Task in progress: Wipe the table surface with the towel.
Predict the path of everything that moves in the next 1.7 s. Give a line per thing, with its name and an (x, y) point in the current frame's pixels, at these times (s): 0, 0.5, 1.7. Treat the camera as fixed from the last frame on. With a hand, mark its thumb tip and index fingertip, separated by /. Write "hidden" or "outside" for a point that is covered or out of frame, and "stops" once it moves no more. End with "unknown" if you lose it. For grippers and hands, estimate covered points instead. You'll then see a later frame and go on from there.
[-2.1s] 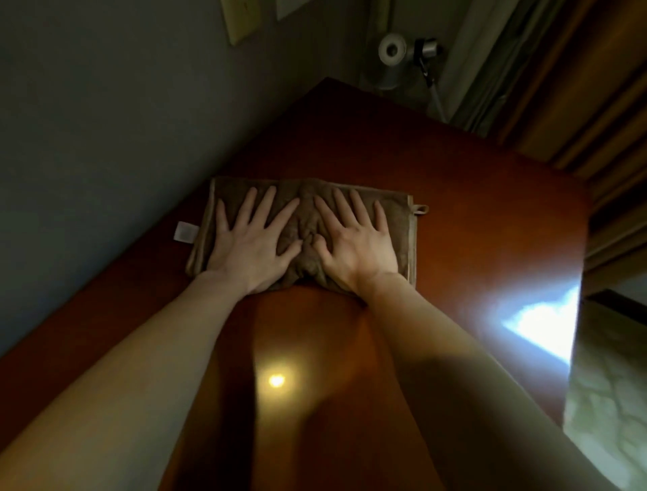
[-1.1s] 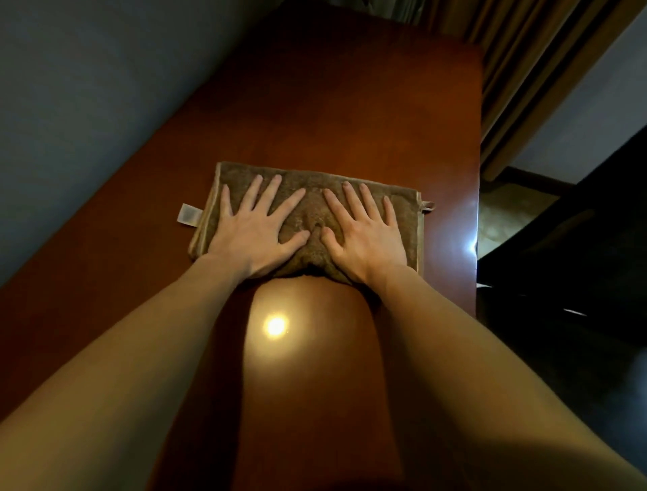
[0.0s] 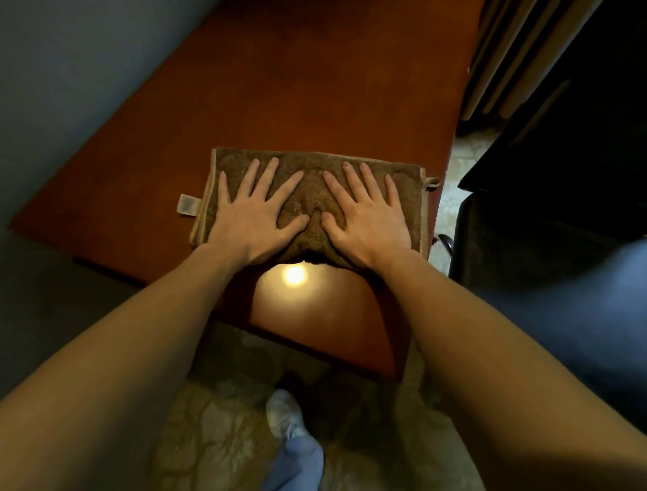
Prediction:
brown towel: (311, 207) (318, 260) (321, 319)
left hand: (307, 213)/(299, 167) (313, 270)/(302, 216) (314, 328)/(347, 282)
right hand: (325, 209)/(330, 168) (331, 263)/(336, 217) (347, 340)/(424, 354)

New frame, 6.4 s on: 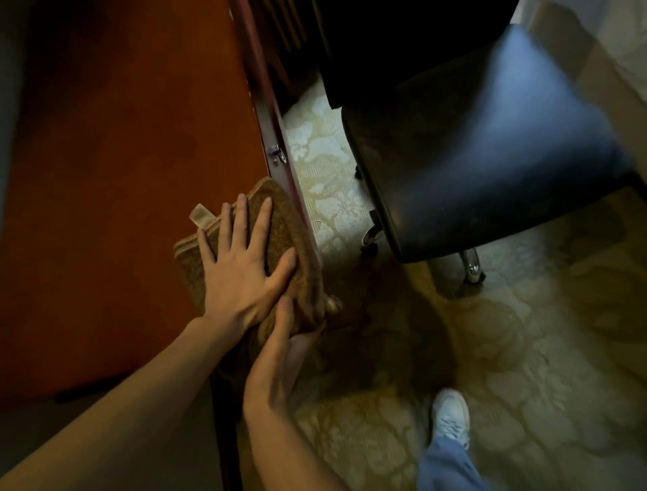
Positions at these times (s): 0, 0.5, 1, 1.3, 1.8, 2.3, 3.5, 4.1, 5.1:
brown towel: (261, 261) (269, 262) (257, 276) (253, 252) (244, 198) (240, 116) (204, 25) outside outside
left hand: (292, 247)/(265, 198) (264, 243)/(232, 210) (254, 264)/(218, 232) (257, 232)/(220, 201) (257, 170)/(222, 144) (251, 90)/(223, 71) outside outside outside

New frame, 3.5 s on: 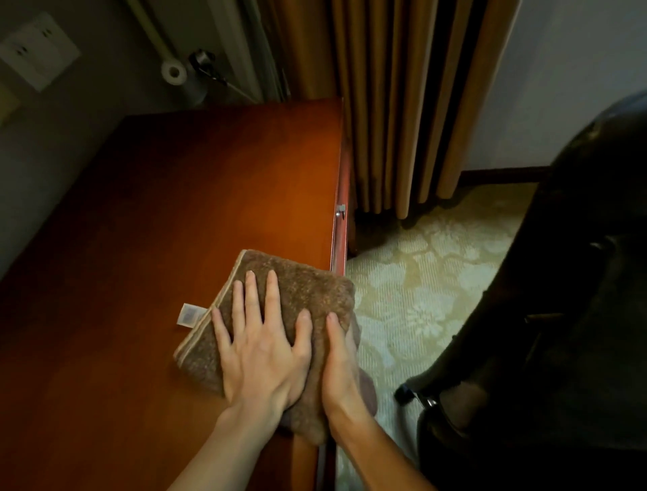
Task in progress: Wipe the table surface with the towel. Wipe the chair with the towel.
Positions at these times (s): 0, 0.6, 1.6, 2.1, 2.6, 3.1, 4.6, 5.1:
brown towel: (278, 337) (294, 241) (305, 180) (306, 147) (314, 123) (293, 191) outside hidden
left hand: (301, 309)/(266, 266) (318, 214)/(290, 184) (328, 154)/(311, 134) (335, 125)/(314, 112) (336, 95)/(321, 89) (303, 167)/(287, 165) outside unknown
right hand: (347, 326)/(344, 310) (338, 228)/(329, 227) (341, 156)/(334, 155) (347, 134)/(335, 136) (354, 113)/(342, 118) (333, 157)/(346, 146) outside unknown

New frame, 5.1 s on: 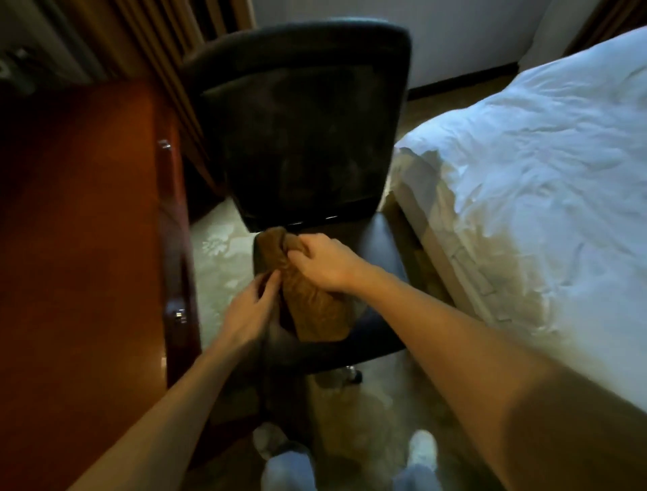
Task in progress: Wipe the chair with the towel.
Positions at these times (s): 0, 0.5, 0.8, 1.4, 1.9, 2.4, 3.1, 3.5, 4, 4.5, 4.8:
brown towel: (306, 286) (579, 174) (630, 117) (507, 53) outside outside outside outside outside (451, 35) (420, 5)
left hand: (279, 271)/(281, 272) (534, 145)/(514, 199) (567, 107)/(550, 127) outside outside outside outside outside outside (432, 25)/(418, 25) outside
right hand: (288, 250)/(287, 261) (628, 103)/(626, 110) outside (540, 54)/(526, 84) outside/(421, 8) outside outside outside outside (441, 34)/(428, 15) outside

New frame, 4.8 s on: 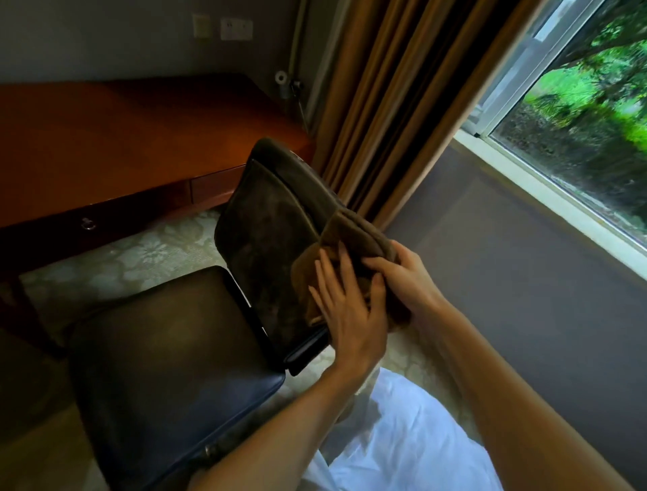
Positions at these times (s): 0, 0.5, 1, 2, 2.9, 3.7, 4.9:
brown towel: (346, 268) (365, 249) (361, 232) (290, 163) (318, 180) (348, 137) (352, 139)
black leather office chair: (243, 294) (243, 294) (243, 294) (296, 264) (307, 267) (348, 248) (353, 230)
left hand: (377, 276)/(337, 246) (408, 269)/(366, 237) (389, 243)/(357, 224) (303, 158)/(287, 145) (334, 183)/(326, 174) (319, 118)/(353, 122) (309, 170)/(305, 175)
right hand: (362, 259)/(361, 247) (414, 217)/(380, 236) (356, 193)/(345, 210) (350, 223)/(342, 215) (362, 245)/(358, 238) (386, 133)/(357, 150) (349, 127)/(344, 127)

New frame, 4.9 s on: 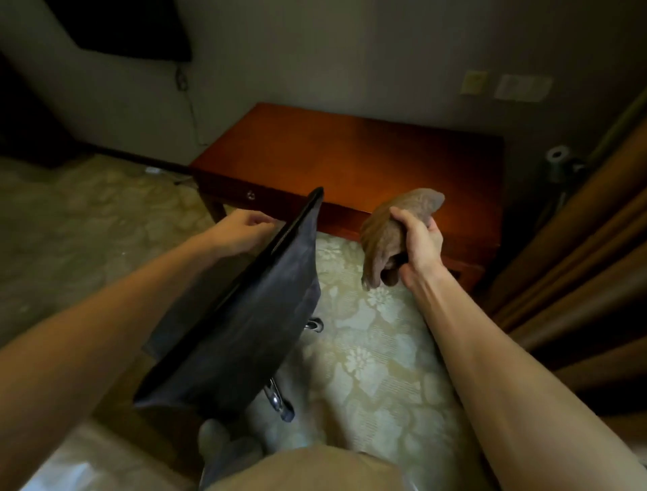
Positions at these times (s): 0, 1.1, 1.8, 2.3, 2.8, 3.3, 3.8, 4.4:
brown towel: (396, 233) (362, 202) (318, 209) (318, 227) (240, 311) (232, 325) (240, 325) (169, 381)
black leather office chair: (243, 319) (273, 310) (255, 315) (249, 312) (254, 293) (260, 292) (262, 294) (232, 276)
left hand: (275, 224)/(277, 229) (182, 339)/(170, 345) (121, 407)/(139, 374) (152, 440)/(176, 382) (153, 434)/(172, 378) (145, 453)/(172, 379) (140, 464)/(167, 381) (112, 485)/(145, 396)
right hand: (388, 213)/(399, 211) (352, 200)/(367, 182) (311, 224)/(320, 191) (301, 246)/(308, 214) (230, 357)/(213, 350) (233, 350)/(217, 352) (218, 369)/(198, 358) (182, 405)/(161, 413)

